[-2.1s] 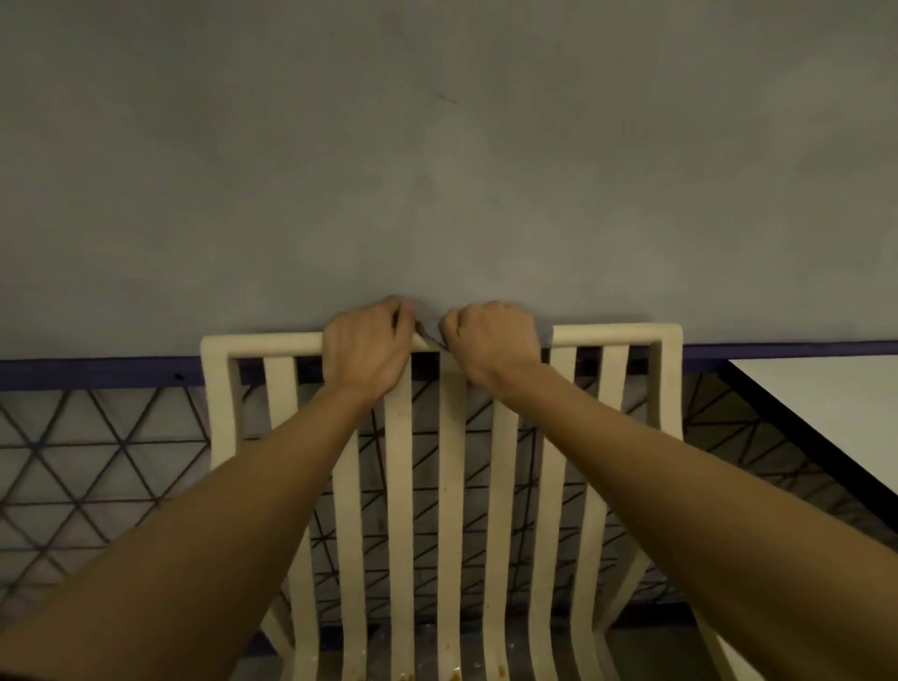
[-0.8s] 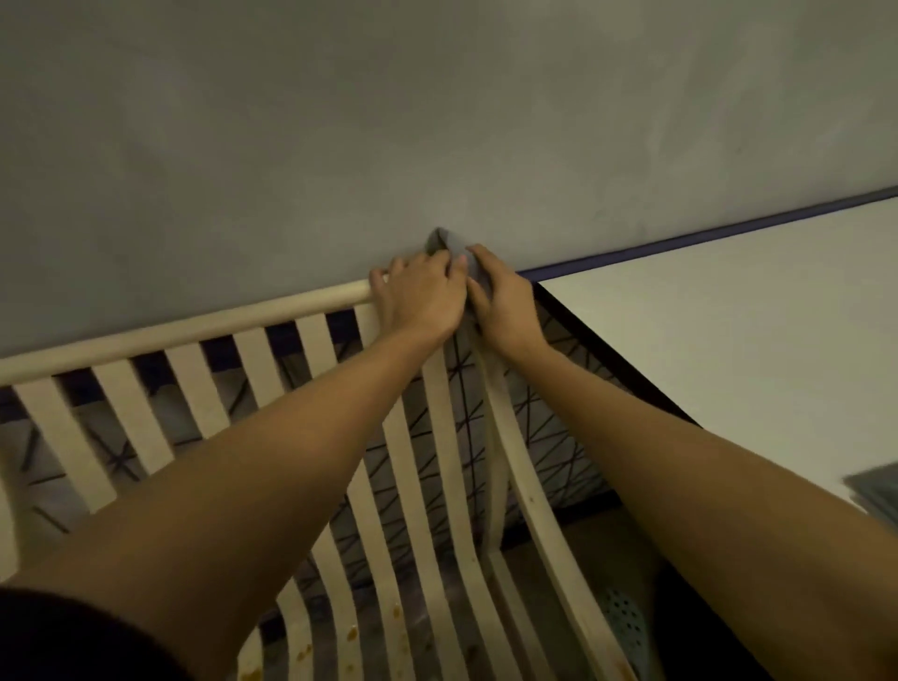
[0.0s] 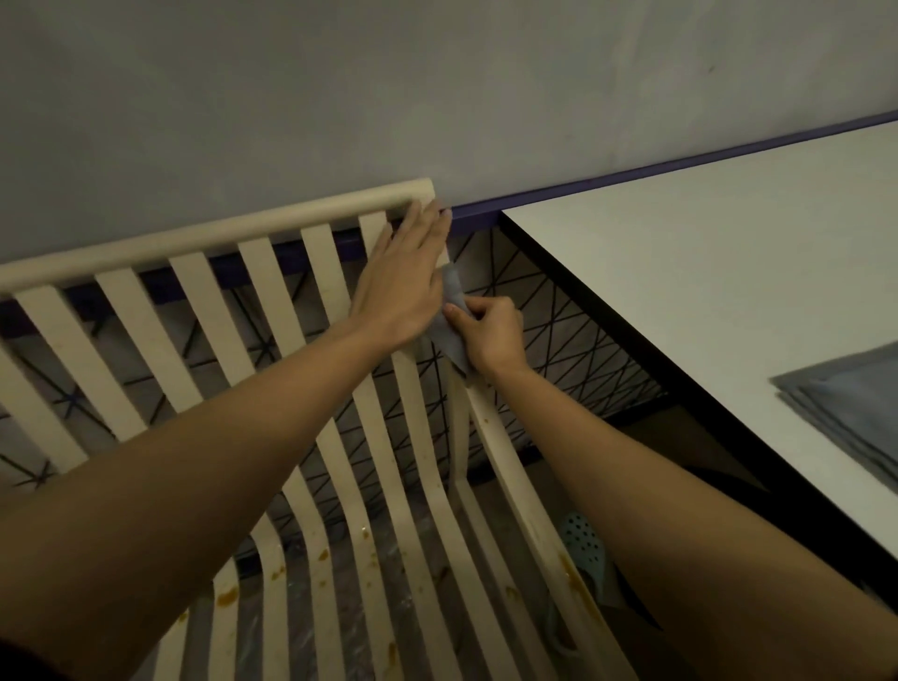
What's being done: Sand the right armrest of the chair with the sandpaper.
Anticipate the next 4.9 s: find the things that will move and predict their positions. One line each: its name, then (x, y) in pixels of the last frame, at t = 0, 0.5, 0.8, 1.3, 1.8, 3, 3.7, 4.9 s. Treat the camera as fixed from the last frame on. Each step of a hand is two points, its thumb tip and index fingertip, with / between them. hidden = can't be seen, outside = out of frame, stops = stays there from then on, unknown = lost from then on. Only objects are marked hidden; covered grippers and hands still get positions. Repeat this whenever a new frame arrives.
small grey folded sanding cloth: (450, 317) (475, 402) (495, 435) (529, 497) (565, 604) (525, 505) (544, 629) (499, 463)
left hand: (434, 263)/(442, 202) (465, 367)/(470, 325) (486, 408)/(483, 365) (514, 463)/(511, 419) (520, 501)/(516, 452) (509, 470)/(518, 438) (508, 493)/(504, 456) (495, 415)/(497, 372)
right hand: (448, 305)/(447, 324) (469, 385)/(463, 390) (481, 408)/(480, 426) (517, 476)/(517, 484) (563, 584)/(557, 582) (523, 462)/(518, 501) (544, 587)/(538, 606) (500, 418)/(499, 448)

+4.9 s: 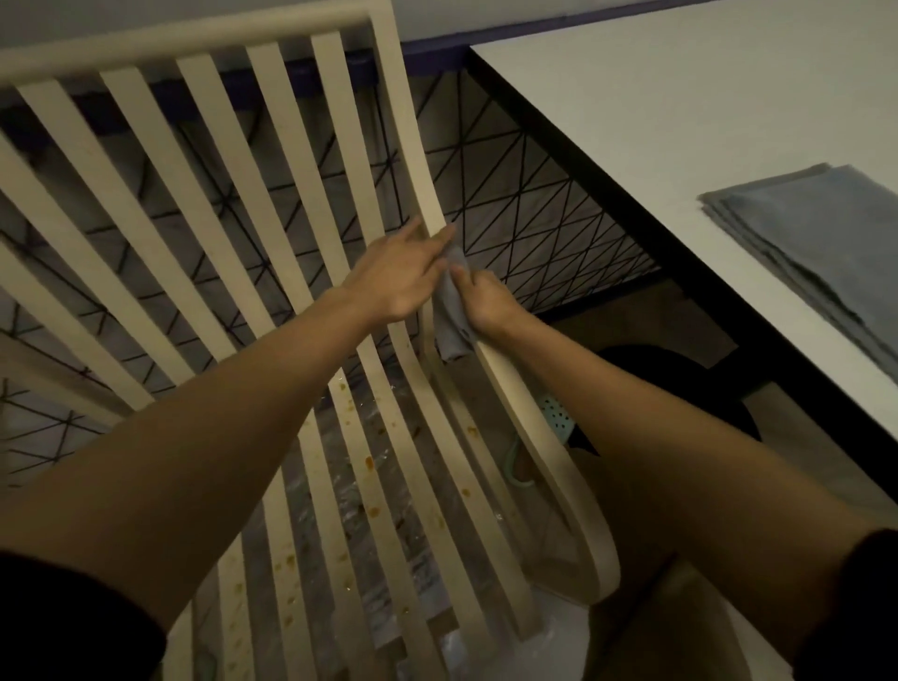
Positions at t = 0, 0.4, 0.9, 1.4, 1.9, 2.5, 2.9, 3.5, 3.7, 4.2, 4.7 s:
small grey folded sanding cloth: (452, 306) (448, 335) (491, 400) (546, 508) (515, 427) (479, 358) (544, 481) (552, 489) (530, 450) (487, 351) (533, 405)
left hand: (447, 253)/(451, 217) (440, 285)/(442, 252) (466, 331)/(462, 293) (471, 361)/(468, 323) (479, 349)/(478, 311) (456, 393)/(453, 366) (531, 556)/(526, 508) (495, 624)/(519, 614) (510, 582)/(523, 554) (580, 543)/(586, 515) (452, 577)/(475, 571)
right hand: (453, 263)/(452, 296) (449, 305)/(449, 329) (489, 370)/(487, 396) (551, 487)/(535, 469) (511, 380)/(513, 413) (478, 346)/(491, 353) (550, 478)/(546, 442) (547, 473)/(558, 463) (518, 434)/(539, 432) (473, 340)/(498, 337) (537, 442)/(550, 380)

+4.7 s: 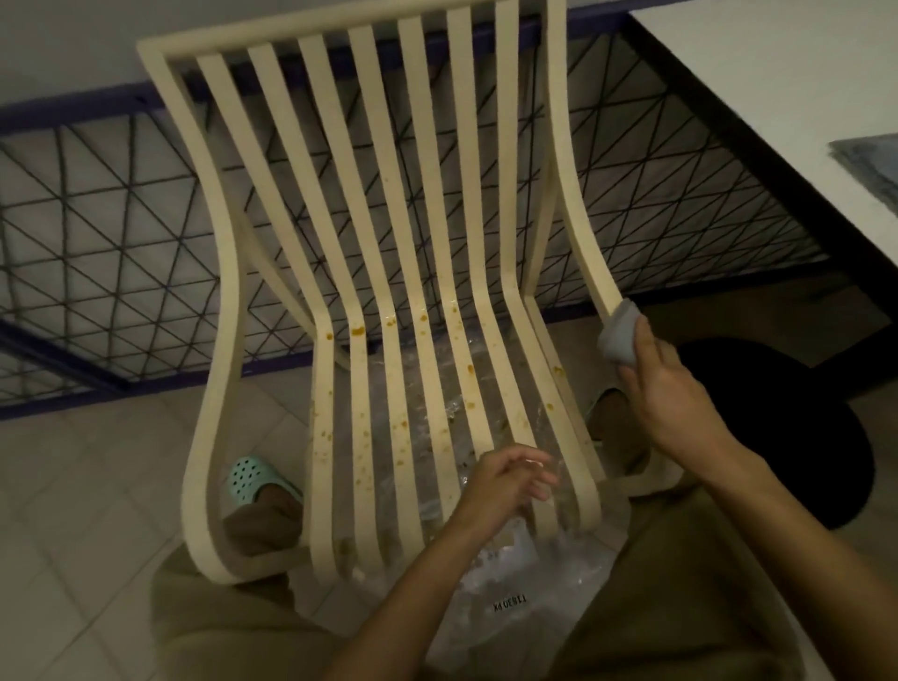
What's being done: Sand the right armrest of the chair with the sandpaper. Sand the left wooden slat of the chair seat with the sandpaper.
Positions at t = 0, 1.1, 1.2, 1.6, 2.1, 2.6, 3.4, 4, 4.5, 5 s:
small grey folded sanding cloth: (622, 334) (275, 504) (276, 512) (313, 523) (316, 517) (311, 470) (314, 505) (309, 467) (302, 460) (288, 412)
left hand: (534, 462)/(553, 462) (284, 508)/(283, 490) (271, 522)/(269, 490) (299, 532)/(300, 522) (315, 510)/(308, 508) (300, 462)/(306, 470) (306, 496)/(307, 500) (287, 466)/(307, 461) (305, 533)/(292, 511) (288, 472)/(307, 485)
right hand: (621, 365)/(640, 315) (383, 512)/(360, 504) (400, 515)/(375, 513) (392, 538)/(370, 537) (349, 557)/(362, 560) (346, 549)/(359, 555) (341, 533)/(355, 540) (295, 521)/(294, 471) (318, 508)/(304, 461) (308, 427)/(294, 404)

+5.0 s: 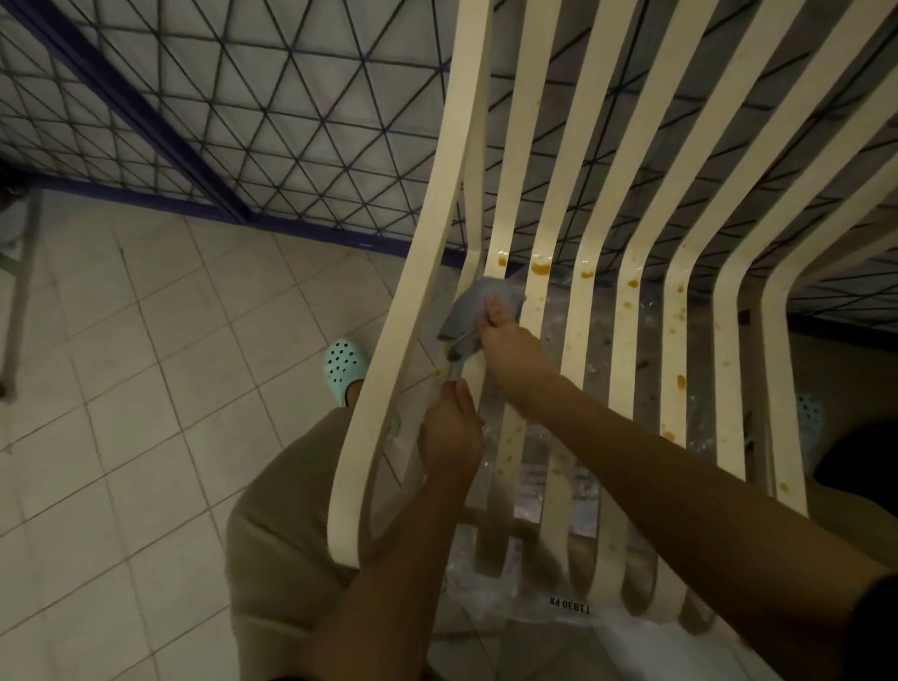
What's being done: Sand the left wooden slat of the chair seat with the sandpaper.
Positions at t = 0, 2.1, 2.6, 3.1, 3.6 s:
small grey folded sanding cloth: (478, 313) (484, 356) (502, 266) (500, 281) (483, 377)
left hand: (459, 381)/(467, 400) (450, 369)/(457, 371) (479, 338)/(481, 336) (469, 332)/(472, 327) (457, 403)/(455, 390)
right hand: (496, 342)/(487, 305) (495, 443)/(483, 392) (517, 299)/(511, 255) (509, 323)/(504, 273) (475, 446)/(469, 403)

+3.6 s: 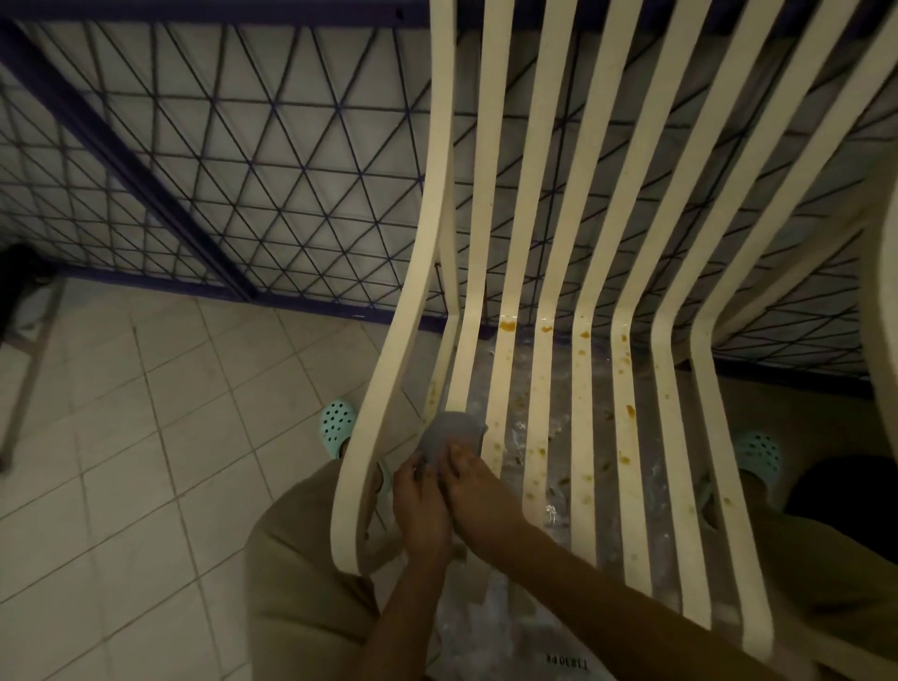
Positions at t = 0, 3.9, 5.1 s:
small grey folded sanding cloth: (452, 437) (473, 500) (484, 459)
left hand: (428, 463)/(426, 451) (458, 481)/(441, 439) (448, 469)/(434, 435)
right hand: (447, 505)/(440, 463) (463, 539)/(484, 473) (470, 484)/(500, 441)

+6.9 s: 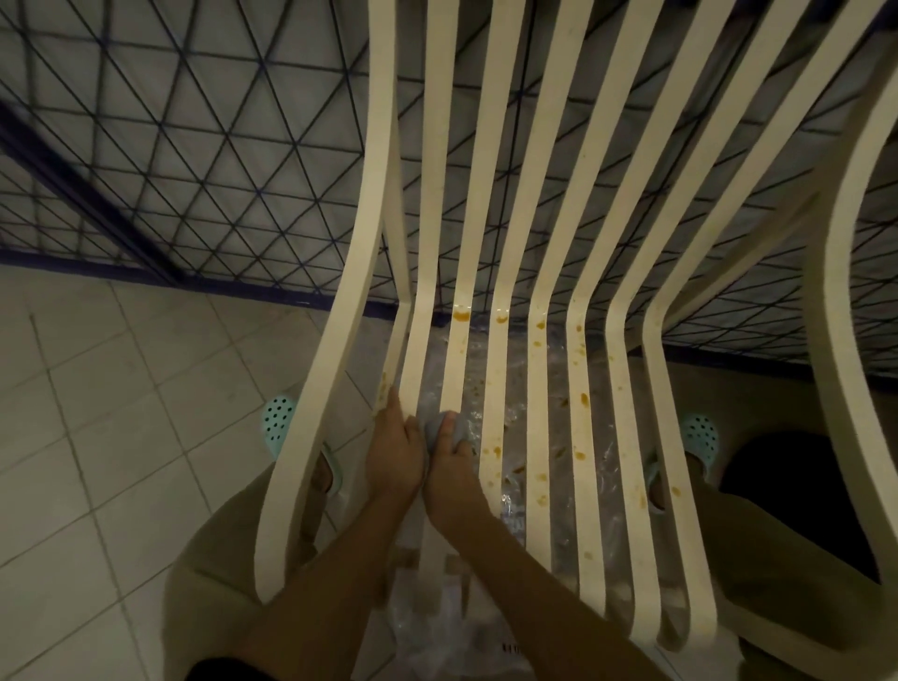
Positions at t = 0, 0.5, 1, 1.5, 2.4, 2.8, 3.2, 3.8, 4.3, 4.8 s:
small grey folded sanding cloth: (443, 430) (472, 330) (455, 265) (456, 286) (451, 357) (458, 278) (439, 358) (450, 357) (448, 318) (435, 478)
left hand: (410, 414)/(391, 381) (426, 363)/(410, 340) (419, 346)/(403, 322) (416, 351)/(401, 329) (419, 341)/(407, 322) (421, 346)/(406, 323) (410, 349)/(397, 330) (419, 343)/(407, 324) (410, 351)/(399, 333) (407, 395)/(412, 386)
right hand: (427, 455)/(448, 410) (453, 359)/(468, 312) (470, 277)/(460, 249) (473, 300)/(457, 291) (464, 359)/(452, 350) (475, 283)/(463, 273) (455, 372)/(442, 357) (463, 364)/(462, 365) (463, 331)/(452, 324) (438, 475)/(431, 468)

